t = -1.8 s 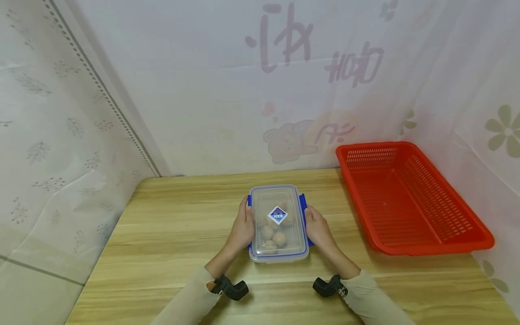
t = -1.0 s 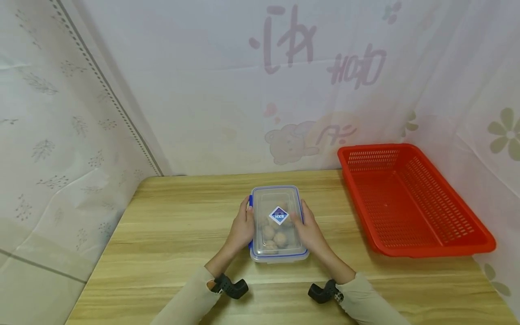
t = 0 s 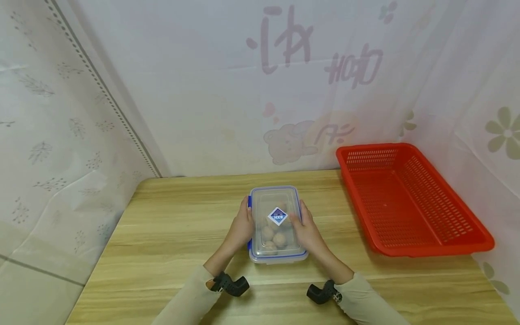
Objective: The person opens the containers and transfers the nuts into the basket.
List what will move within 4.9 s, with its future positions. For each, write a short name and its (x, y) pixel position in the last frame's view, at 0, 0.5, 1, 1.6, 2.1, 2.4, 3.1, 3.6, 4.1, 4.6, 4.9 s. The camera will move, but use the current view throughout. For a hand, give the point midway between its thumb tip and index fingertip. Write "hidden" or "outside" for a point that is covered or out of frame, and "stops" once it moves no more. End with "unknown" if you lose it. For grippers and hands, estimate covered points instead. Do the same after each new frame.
clear plastic lid with blue trim: (278, 223) (278, 223) (278, 223) (278, 223) (278, 223) (278, 223) (278, 222) (279, 218) (280, 208) (279, 198) (279, 184)
left hand: (241, 203) (238, 206) (243, 210) (238, 209) (244, 215) (246, 216) (245, 215) (244, 208) (246, 199) (244, 194) (241, 194)
right hand: (291, 207) (292, 208) (291, 208) (292, 208) (295, 214) (294, 214) (294, 214) (295, 210) (297, 196) stops

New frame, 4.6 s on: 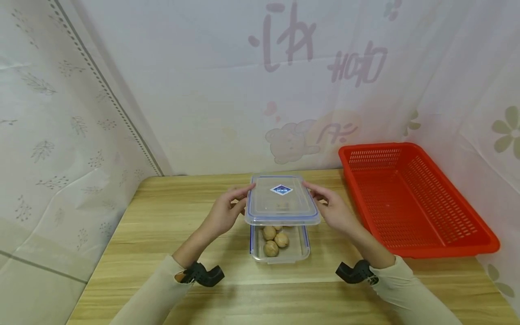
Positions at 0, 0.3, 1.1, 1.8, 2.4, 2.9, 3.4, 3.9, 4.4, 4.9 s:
clear plastic lid with blue trim: (281, 198) (281, 184) (277, 186) (243, 203) (216, 215) (206, 223) (202, 230) stops
left hand: (245, 193) (242, 193) (239, 176) (208, 193) (182, 209) (172, 217) (169, 225) stops
right hand: (301, 193) (300, 196) (300, 175) (263, 192) (233, 203) (224, 215) (220, 224) (220, 229) stops

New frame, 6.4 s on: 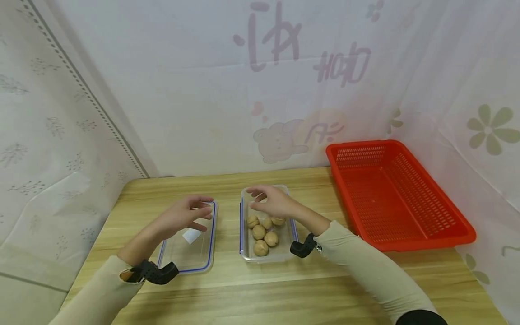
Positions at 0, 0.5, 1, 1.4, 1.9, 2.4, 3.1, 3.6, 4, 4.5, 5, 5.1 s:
light brown walnut: (253, 222) (253, 222) (253, 222) (252, 222) (251, 221) (251, 220) (255, 206) (268, 187) (287, 170) (315, 152) (343, 152) (346, 154)
left hand: (205, 206) (227, 213) (234, 219) stops
right hand: (241, 199) (245, 204) (243, 213) (241, 218) (242, 223) (243, 221) (245, 207) (258, 188) (277, 170) (307, 151) (336, 150) (339, 152)

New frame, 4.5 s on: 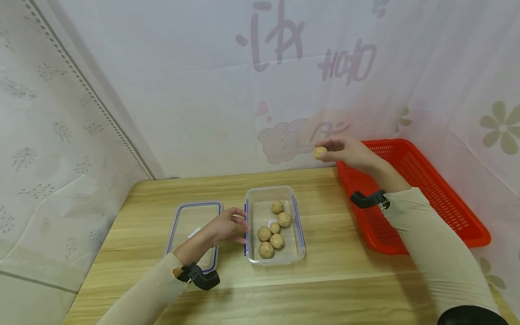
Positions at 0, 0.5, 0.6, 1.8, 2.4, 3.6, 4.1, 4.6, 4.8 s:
light brown walnut: (320, 153) (350, 152) (353, 154) (350, 175) stops
right hand: (311, 152) (342, 150) (345, 152) (344, 174) (342, 174) (348, 165) (340, 170) (323, 176) (315, 178)

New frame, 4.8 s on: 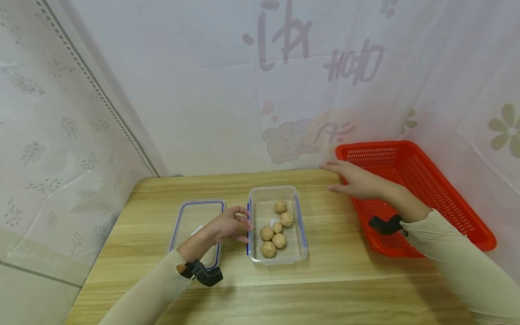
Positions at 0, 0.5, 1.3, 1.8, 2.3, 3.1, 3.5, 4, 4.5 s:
light brown walnut: (266, 233) (266, 233) (266, 233) (266, 233) (266, 233) (267, 234) (267, 232) (265, 222) (267, 206)
right hand: (319, 178) (293, 186) (260, 207) (255, 221) (255, 229) (257, 236) (257, 233) (255, 224) (259, 207)

